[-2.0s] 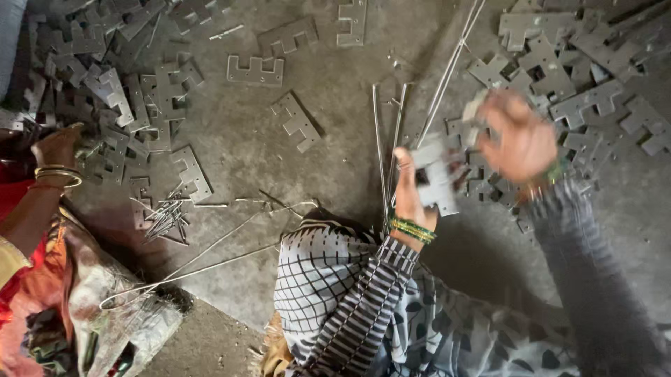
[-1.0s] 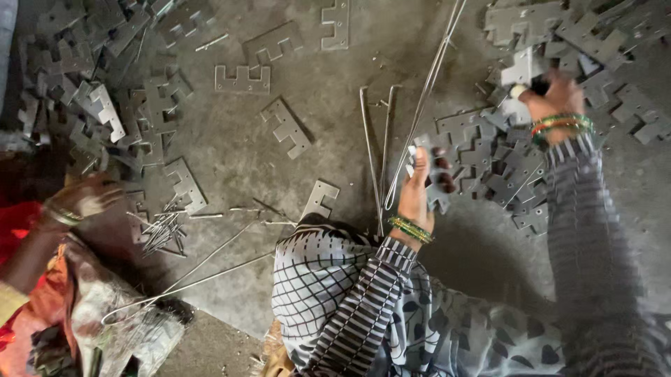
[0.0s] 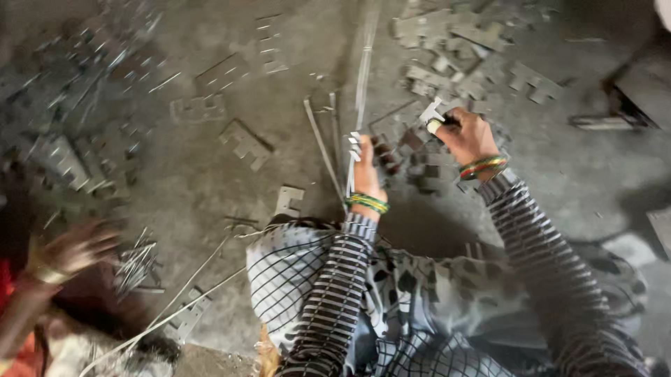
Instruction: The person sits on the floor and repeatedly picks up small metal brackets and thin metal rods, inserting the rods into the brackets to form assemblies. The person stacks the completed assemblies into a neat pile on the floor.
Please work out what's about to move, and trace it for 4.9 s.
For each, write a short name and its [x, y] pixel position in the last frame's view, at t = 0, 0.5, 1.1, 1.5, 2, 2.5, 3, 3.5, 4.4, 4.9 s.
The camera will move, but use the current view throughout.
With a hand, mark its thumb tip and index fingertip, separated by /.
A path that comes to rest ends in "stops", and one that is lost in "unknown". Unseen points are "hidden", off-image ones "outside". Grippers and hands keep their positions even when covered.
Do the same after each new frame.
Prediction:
thick stack of notched metal plates: [369, 155] [379, 159] [385, 157] [403, 160] [406, 159] [396, 157] [378, 157] [383, 160] [368, 162] [380, 155]
left hand: [365, 137]/[376, 142] [372, 140]/[388, 146] [383, 140]/[399, 148] [384, 141]/[417, 146] [384, 140]/[422, 142] [377, 140]/[408, 144] [360, 139]/[385, 141] [359, 137]/[377, 135] [345, 141]/[366, 141] [354, 137]/[386, 137]
right hand: [439, 127]/[448, 121] [535, 160]/[544, 152] [450, 164]/[467, 152] [438, 166]/[457, 148] [453, 173]/[452, 146] [452, 158]/[460, 143] [441, 155]/[461, 129] [437, 147]/[448, 131] [409, 182]/[436, 165] [424, 168]/[452, 143]

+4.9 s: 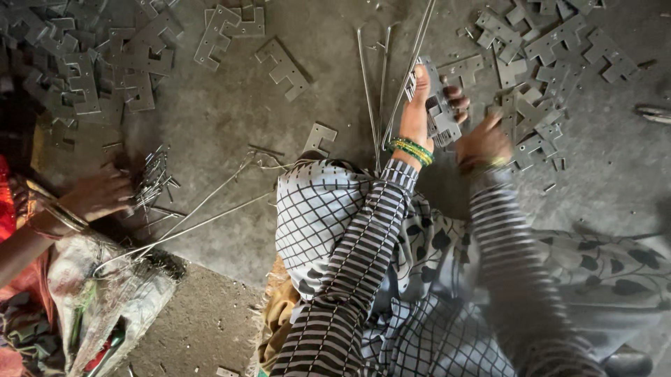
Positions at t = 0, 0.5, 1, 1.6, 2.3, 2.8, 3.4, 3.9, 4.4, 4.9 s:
thick stack of notched metal plates: [435, 103] [411, 105] [422, 104] [429, 97] [439, 98] [451, 99] [476, 138] [459, 126] [468, 123] [459, 115]
notched metal hinge plate: [459, 70] [442, 91] hidden hidden hidden hidden hidden hidden hidden hidden
left hand: [414, 75]/[445, 84] [398, 77]/[420, 79] [414, 77]/[420, 82] [416, 73]/[437, 78] [432, 76]/[448, 81] [441, 80]/[457, 77] [470, 113]/[495, 123] [447, 98]/[476, 102] [454, 101]/[487, 104] [444, 95]/[472, 94]
right hand: [464, 130]/[504, 107] [467, 97]/[465, 95] [476, 91]/[493, 88] [485, 59]/[491, 50] [565, 60]/[571, 45] [521, 74]/[533, 70] [499, 144]/[520, 135] [479, 155]/[500, 146] [509, 140]/[556, 111] [501, 139]/[555, 117]

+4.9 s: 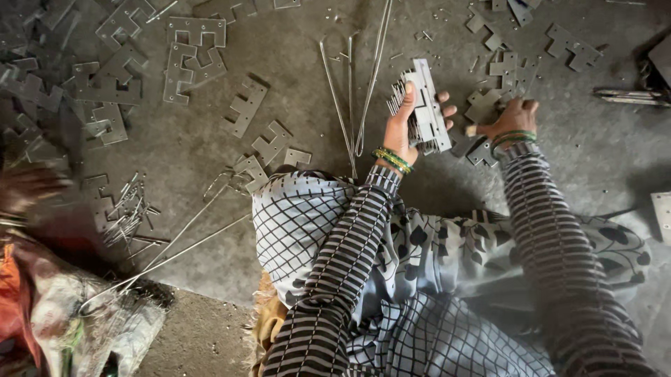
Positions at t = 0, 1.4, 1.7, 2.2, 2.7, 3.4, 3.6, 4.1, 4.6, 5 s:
thick stack of notched metal plates: [424, 108] [424, 107] [431, 110] [422, 103] [434, 92] [424, 91] [417, 94] [420, 96] [423, 88] [422, 95]
notched metal hinge plate: [572, 47] [572, 47] [572, 47] [572, 47] [572, 47] [572, 47] [572, 47] [572, 47] [549, 74] hidden
left hand: [406, 90]/[434, 88] [425, 94]/[432, 93] [416, 95]/[442, 94] [414, 89]/[426, 89] [423, 87]/[441, 76] [399, 82]/[428, 71] [401, 84]/[421, 77] [406, 83]/[425, 82] [410, 86]/[424, 76] [411, 96]/[416, 92]
right hand: [472, 129]/[519, 103] [517, 140]/[507, 128] [490, 119]/[510, 96] [536, 61]/[538, 65] [504, 78]/[520, 79] [495, 90]/[510, 89] [486, 101]/[520, 83] [477, 93]/[491, 72] [536, 72]/[559, 71] [505, 21]/outside

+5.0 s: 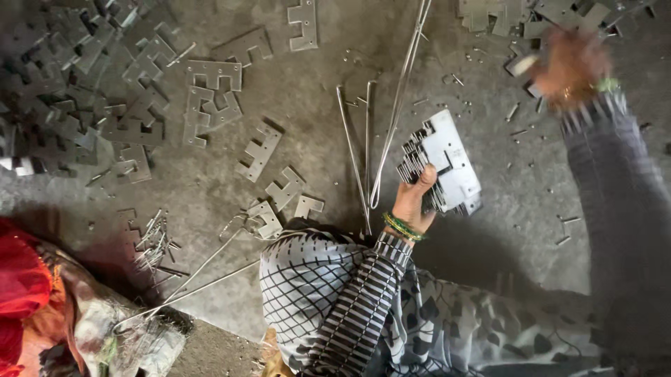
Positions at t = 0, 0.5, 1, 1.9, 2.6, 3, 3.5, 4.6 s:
thick stack of notched metal plates: [442, 164] [441, 173] [442, 178] [439, 198] [437, 195] [472, 207] outside outside
left hand: [428, 170]/[437, 156] [415, 169]/[452, 150] [443, 170]/[446, 157] [406, 208]/[418, 174] [420, 204]/[420, 174] [461, 233]/[457, 188] [653, 322]/outside outside
right hand: [552, 61]/[570, 34] [509, 132]/[531, 111] [477, 213]/[484, 193] [452, 224]/[467, 183] [443, 220]/[467, 171] [487, 236]/[504, 174] outside [648, 307]/outside

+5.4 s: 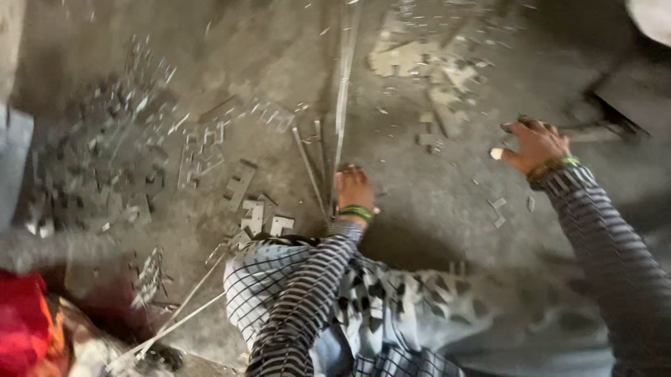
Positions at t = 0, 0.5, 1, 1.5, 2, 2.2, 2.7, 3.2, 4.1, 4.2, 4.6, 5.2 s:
small stack of notched metal plates: hidden hidden hidden hidden hidden hidden hidden hidden [380, 236] [380, 238] [390, 225] [385, 205]
left hand: [370, 199]/[358, 172] [376, 191]/[365, 177] [370, 195]/[362, 181] [369, 195]/[360, 179] [381, 172]/[384, 168] [390, 187]/[383, 173] [382, 206]/[376, 184] [382, 202]/[375, 181] [364, 191]/[394, 200] [353, 188]/[385, 199] [353, 181]/[384, 187] [347, 184]/[394, 182]

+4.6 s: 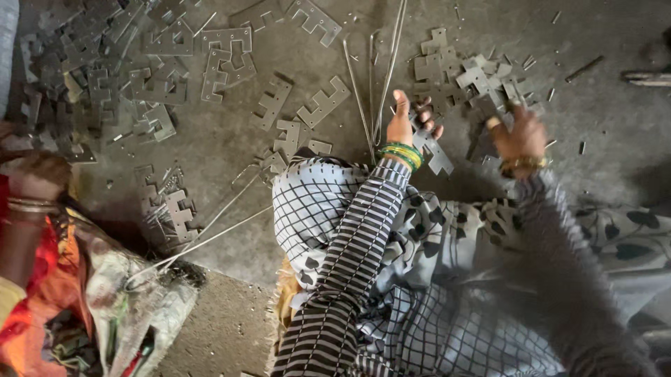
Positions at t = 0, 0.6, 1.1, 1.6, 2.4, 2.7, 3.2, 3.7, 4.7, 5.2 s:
small stack of notched metal plates: [429, 143] [436, 116] [445, 115] [441, 126] [446, 133] [427, 119] [425, 113] [453, 122] [420, 121] [413, 104]
left hand: [395, 92]/[428, 103] [398, 88]/[449, 91] [412, 87]/[442, 95] [430, 95]/[448, 114] [446, 105]/[453, 115] [424, 91]/[443, 109] [407, 86]/[436, 97] [438, 90]/[475, 113] [411, 87]/[437, 107] [394, 84]/[430, 94]
right hand: [489, 125]/[498, 111] [496, 131]/[521, 107] [491, 135]/[520, 120] [471, 133]/[486, 113] [487, 102]/[512, 79] [520, 99]/[532, 97] [495, 96]/[514, 92] [516, 81]/[523, 54] [529, 95]/[529, 89] [442, 126]/[436, 101]

